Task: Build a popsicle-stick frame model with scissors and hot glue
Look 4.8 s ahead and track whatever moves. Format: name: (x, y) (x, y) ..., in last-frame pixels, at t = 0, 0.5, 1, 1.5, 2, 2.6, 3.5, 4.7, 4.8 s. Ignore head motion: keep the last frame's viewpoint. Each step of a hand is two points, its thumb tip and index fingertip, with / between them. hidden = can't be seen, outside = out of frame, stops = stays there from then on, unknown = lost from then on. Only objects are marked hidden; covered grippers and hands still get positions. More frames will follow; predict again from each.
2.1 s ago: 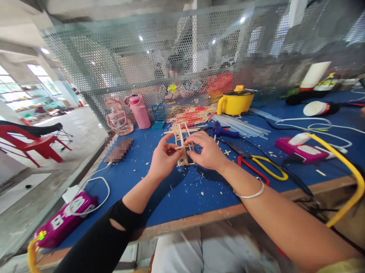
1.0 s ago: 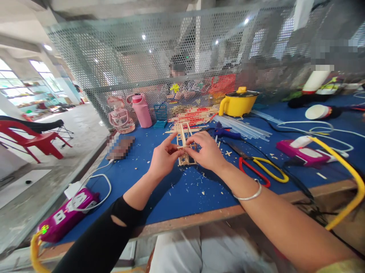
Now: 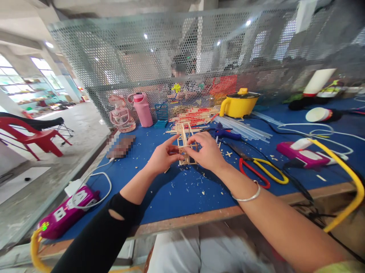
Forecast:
wooden stick frame model: (186, 144) (186, 144) (188, 138) (181, 140) (178, 143) stops
left hand: (185, 158)/(179, 135) (164, 140)/(163, 142) (176, 144)/(176, 136) (170, 150)/(173, 139) (162, 146)/(158, 139) (196, 200)/(183, 176) (196, 206)/(194, 187) (180, 186)/(183, 180) (178, 180)/(165, 166)
right hand: (186, 147)/(189, 147) (198, 140)/(195, 136) (200, 131)/(198, 134) (191, 153)/(193, 149) (200, 149)/(197, 144) (200, 205)/(190, 203) (212, 207)/(206, 194) (219, 192)/(216, 185) (221, 194)/(221, 181)

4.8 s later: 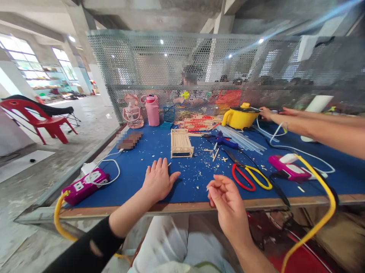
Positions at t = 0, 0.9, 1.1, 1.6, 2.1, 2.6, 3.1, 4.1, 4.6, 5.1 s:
wooden stick frame model: (181, 143) (181, 143) (181, 143) (181, 143) (181, 143) (182, 140) (177, 135) (178, 136) (179, 136) (181, 142)
long thin wooden stick: hidden hidden hidden hidden hidden hidden (233, 152) (234, 154) (209, 161) (209, 161)
wood scraps and shavings: (206, 165) (206, 165) (206, 165) (217, 162) (216, 155) (215, 155) (220, 154) (227, 159) stops
left hand: (178, 174)/(168, 162) (165, 164)/(152, 155) (201, 188)/(189, 168) (211, 153)/(213, 145) (168, 136)/(168, 138) (177, 147)/(174, 151) (170, 138)/(169, 143) (171, 140)/(170, 142) (174, 141)/(173, 146) (172, 155)/(172, 153)
right hand: (212, 187)/(214, 178) (220, 183)/(218, 182) (216, 186)/(214, 186) (211, 194)/(203, 182) (197, 176)/(198, 160) (177, 196)/(176, 176) (188, 154)/(195, 146) (238, 156)/(234, 158) (212, 154)/(212, 154) (201, 145)/(196, 143)

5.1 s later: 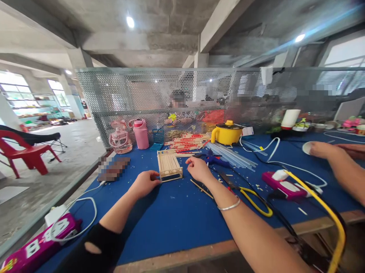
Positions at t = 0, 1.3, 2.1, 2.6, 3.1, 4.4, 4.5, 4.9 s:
wooden stick frame model: (169, 165) (159, 161) (168, 165) (168, 164) (168, 161) stops
left hand: (160, 182)/(160, 180) (162, 157)/(179, 152) (165, 179)/(161, 174) (165, 178)/(161, 173) unknown
right hand: (190, 167)/(186, 165) (168, 158)/(165, 144) (177, 173)/(179, 172) (177, 175)/(177, 170) (176, 168)/(177, 164) (180, 157)/(180, 163) (181, 156)/(180, 163) (180, 158)/(181, 158)

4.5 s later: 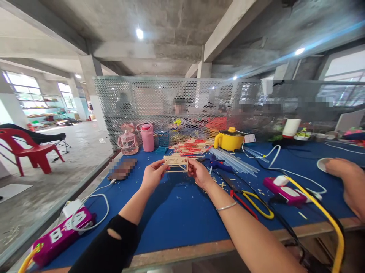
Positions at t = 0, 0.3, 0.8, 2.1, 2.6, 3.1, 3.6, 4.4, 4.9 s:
wooden stick frame model: (176, 163) (177, 164) (175, 160) (172, 166) (175, 167) (171, 164) (175, 169) stops
left hand: (170, 163)/(169, 160) (175, 164)/(172, 162) (173, 163)/(169, 160) (161, 161)/(162, 168) (163, 165)/(167, 167) (164, 163)/(167, 164) (165, 166)/(169, 167) (169, 169)/(172, 170) (170, 169)/(172, 171)
right hand: (188, 159)/(187, 165) (187, 160)/(187, 160) (188, 158)/(187, 158) (183, 176)/(180, 168) (184, 166)/(185, 167) (186, 161)/(183, 159) (182, 165)/(181, 168) (181, 173)/(179, 170) (180, 177)/(178, 170)

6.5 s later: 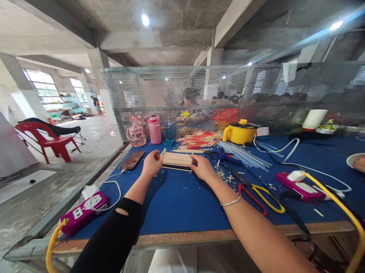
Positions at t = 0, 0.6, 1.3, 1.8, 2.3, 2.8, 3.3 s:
wooden stick frame model: (177, 161) (179, 160) (186, 150) (190, 146) (184, 153) (179, 156) (180, 157)
left hand: (162, 159)/(159, 151) (167, 164)/(163, 154) (175, 161)/(173, 160) (169, 150)/(172, 149) (182, 157)/(182, 157) (178, 153)/(174, 149) (176, 152)/(170, 146)
right hand: (190, 165)/(188, 157) (195, 159)/(194, 154) (202, 146)/(203, 146) (191, 153)/(193, 150) (184, 162)/(186, 160) (180, 164)/(183, 163) (180, 166)/(183, 164)

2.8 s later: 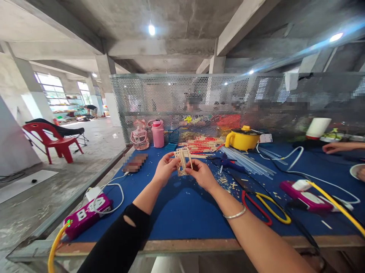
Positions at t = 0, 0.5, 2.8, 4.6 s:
left hand: (182, 159)/(178, 154) (180, 157)/(173, 150) (173, 163)/(170, 157) (162, 167)/(163, 169)
right hand: (184, 169)/(187, 168) (184, 171)/(187, 170) (202, 156)/(199, 154) (202, 166)/(203, 163)

